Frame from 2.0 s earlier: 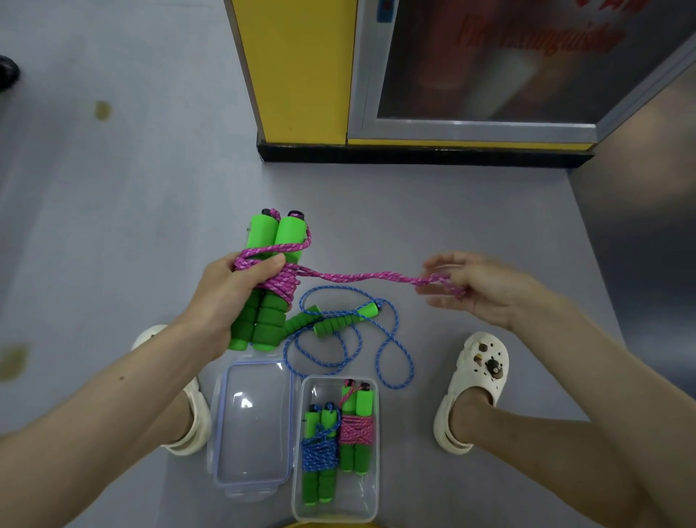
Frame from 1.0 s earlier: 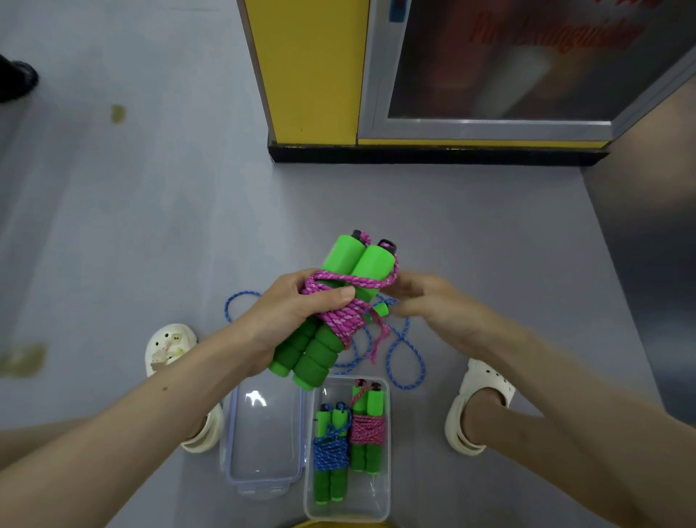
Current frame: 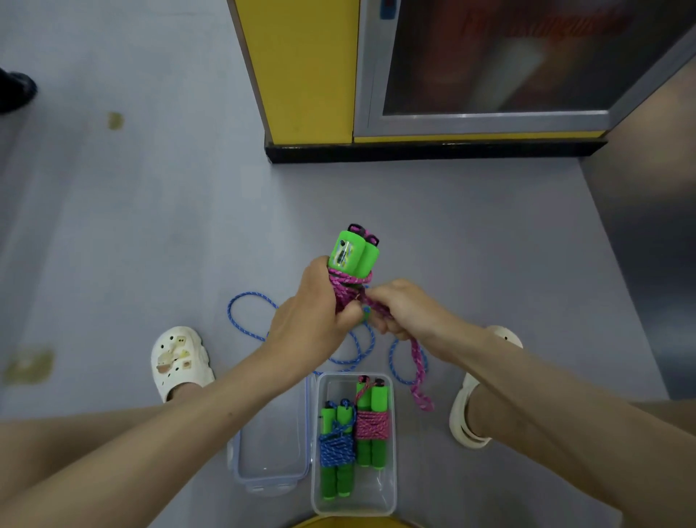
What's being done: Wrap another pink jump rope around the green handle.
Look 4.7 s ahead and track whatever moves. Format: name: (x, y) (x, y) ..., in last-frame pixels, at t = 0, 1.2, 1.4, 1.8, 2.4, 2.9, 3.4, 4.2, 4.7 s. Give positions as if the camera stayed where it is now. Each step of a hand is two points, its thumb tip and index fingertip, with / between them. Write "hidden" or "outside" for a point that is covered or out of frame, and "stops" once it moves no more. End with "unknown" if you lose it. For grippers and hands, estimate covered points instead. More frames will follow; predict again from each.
pink jump rope with green handles: (346, 288) (348, 276) (355, 275) (362, 272) (362, 278) (367, 264) (343, 267) stops
left hand: (361, 298)/(343, 271) (376, 312)/(331, 269) (375, 315)/(334, 266) (367, 313)/(351, 257) (344, 311)/(340, 261) (370, 323)/(352, 257) (372, 296)/(346, 272) (359, 301)/(338, 238) (371, 294)/(344, 244)
right hand: (366, 293)/(377, 322) (353, 279)/(366, 320) (352, 274)/(365, 321) (361, 269)/(376, 310) (366, 307)/(368, 307) (352, 260)/(358, 275) (352, 271)/(361, 284) (362, 265)/(358, 270) (353, 267)/(354, 246)

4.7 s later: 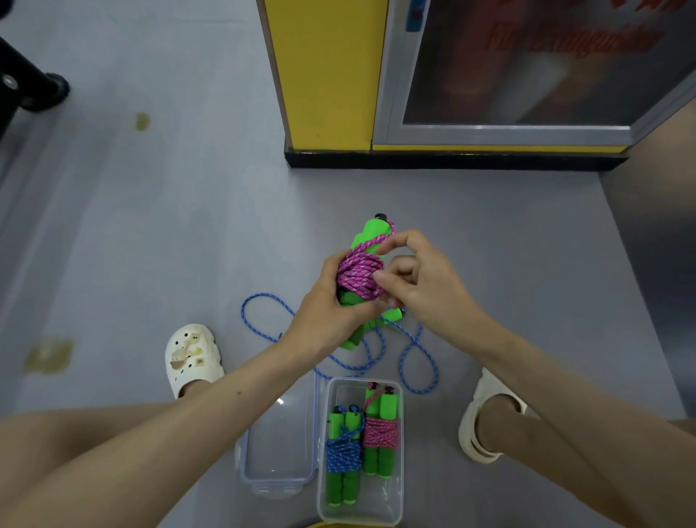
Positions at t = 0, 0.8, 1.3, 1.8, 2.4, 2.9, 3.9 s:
pink jump rope with green handles: (360, 277) (348, 277) (346, 270) (352, 275) (354, 278) (351, 284) (350, 277)
left hand: (390, 301)/(365, 250) (366, 293)/(362, 276) (360, 284)/(363, 270) (366, 290)/(370, 278) (368, 288)/(374, 291) (365, 296)/(373, 294) (369, 274)/(372, 293)
right hand: (374, 273)/(377, 253) (359, 288)/(361, 270) (358, 278)/(355, 265) (371, 274)/(371, 269) (371, 288)/(370, 281) (361, 291)/(368, 287) (368, 293)/(366, 278)

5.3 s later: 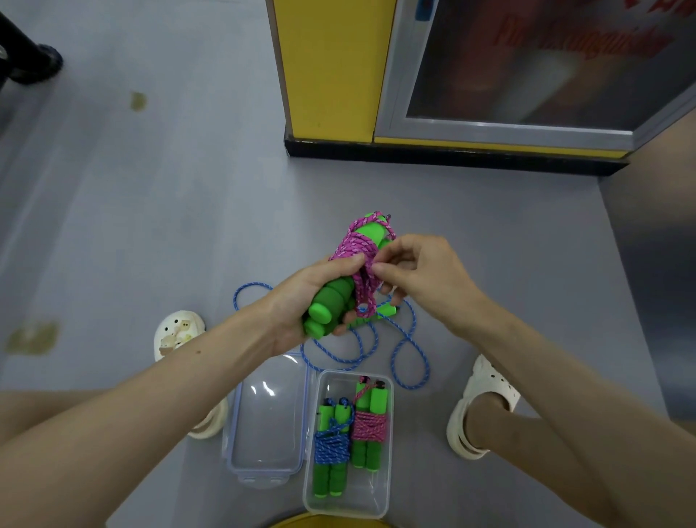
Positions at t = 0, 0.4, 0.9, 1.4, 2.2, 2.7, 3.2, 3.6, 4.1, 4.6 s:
pink jump rope with green handles: (352, 266) (356, 266) (347, 271) (338, 263) (372, 252) (382, 269) (375, 271) (376, 288) (377, 306) (379, 311)
left hand: (372, 260)/(374, 278) (378, 281)/(367, 264) (374, 290)/(358, 256) (357, 278)/(354, 270) (394, 252)/(378, 243) (372, 255)/(370, 229) (350, 262)/(349, 259) (358, 285)/(364, 268) (357, 315)/(350, 303) (357, 324)/(362, 305)
right hand: (372, 267)/(374, 265) (386, 248)/(386, 245) (365, 263)/(375, 267) (392, 226)/(390, 226) (373, 237)/(346, 250) (366, 255)/(364, 261) (357, 263)/(361, 263) (355, 283)/(361, 274) (354, 315)/(362, 297) (354, 317)/(361, 300)

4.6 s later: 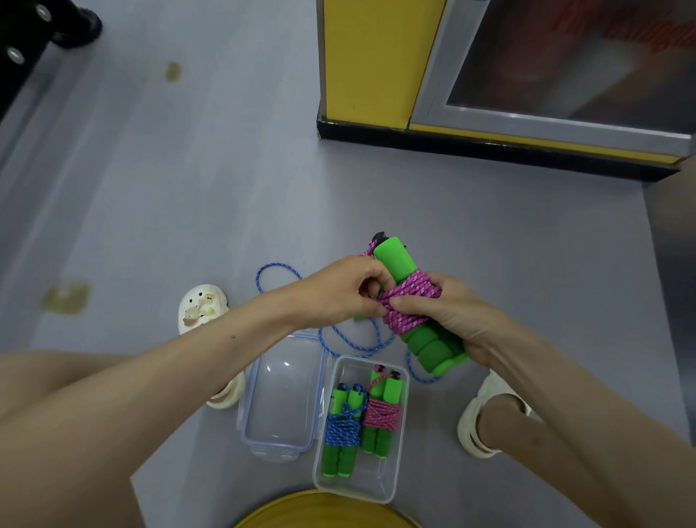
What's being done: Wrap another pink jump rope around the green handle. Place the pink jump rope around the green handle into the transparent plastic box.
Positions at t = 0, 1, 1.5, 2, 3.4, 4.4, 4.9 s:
pink jump rope with green handles: (412, 303) (413, 310) (413, 300) (413, 296) (421, 293) (395, 393) (383, 409)
left hand: (388, 313)/(395, 295) (391, 311)/(385, 300) (395, 292)/(377, 292) (393, 288)/(377, 299) (387, 268)/(365, 262) (403, 391)/(399, 363) (382, 413)/(383, 375)
right hand: (386, 306)/(393, 290) (396, 312)/(393, 309) (397, 299)/(394, 298) (394, 292)/(392, 291) (403, 280)/(404, 280) (399, 356)/(386, 368) (379, 388)/(375, 385)

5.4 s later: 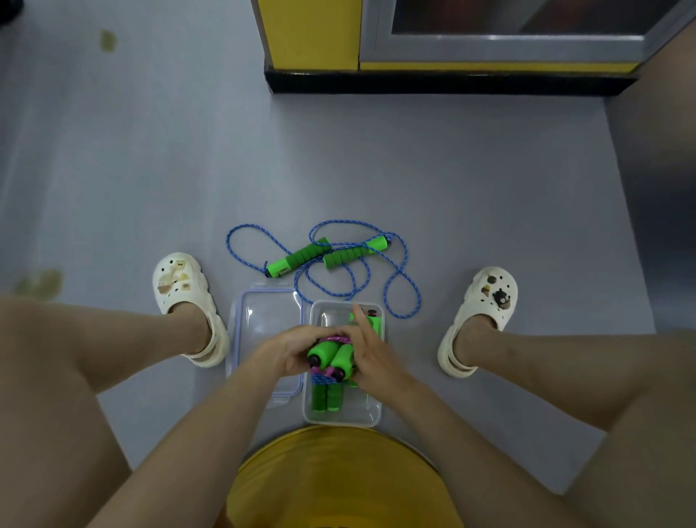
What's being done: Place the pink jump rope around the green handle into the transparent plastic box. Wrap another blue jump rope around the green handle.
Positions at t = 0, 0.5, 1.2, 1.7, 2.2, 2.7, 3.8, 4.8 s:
blue jump rope with green handles: (326, 255) (326, 255) (326, 255) (326, 255) (326, 255) (312, 223) (305, 204) (324, 127)
left hand: (345, 331)/(348, 345) (344, 351)/(345, 340) (331, 355)/(323, 335) (332, 355)/(330, 336) (298, 287)/(291, 277) (294, 249)/(301, 262) (305, 205)/(288, 209) (367, 168)/(368, 154)
right hand: (343, 370)/(339, 328) (358, 364)/(346, 349) (349, 360)/(338, 313) (349, 354)/(339, 313) (359, 299)/(355, 277) (345, 250)/(348, 263) (362, 214)/(363, 221) (351, 125)/(353, 149)

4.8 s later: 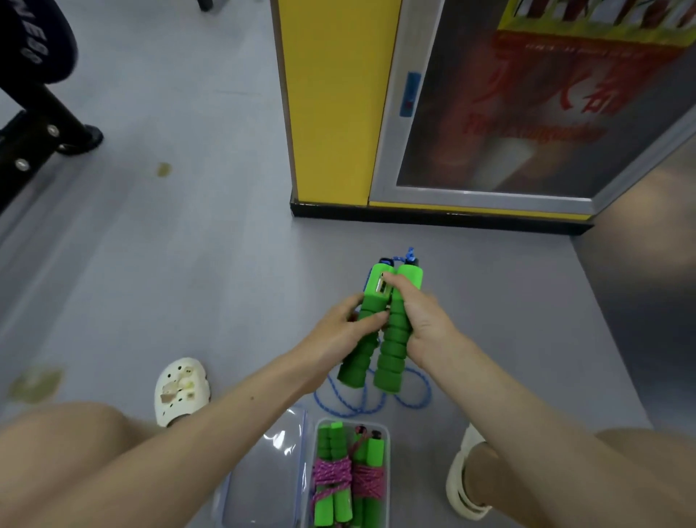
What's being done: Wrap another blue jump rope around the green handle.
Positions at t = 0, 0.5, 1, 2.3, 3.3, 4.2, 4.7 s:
blue jump rope with green handles: (381, 324) (365, 328) (352, 331) (346, 337) (378, 338) (367, 356) (382, 318)
left hand: (390, 315)/(390, 302) (387, 336)/(377, 297) (372, 337)/(378, 306) (358, 356)/(359, 319) (385, 335)/(379, 341) (371, 325)/(344, 345) (402, 365)/(384, 373)
right hand: (375, 276)/(374, 290) (386, 267)/(352, 292) (384, 279)/(376, 282) (370, 299)/(379, 292) (382, 276)/(387, 276) (368, 291)/(370, 299) (413, 268)/(416, 279)

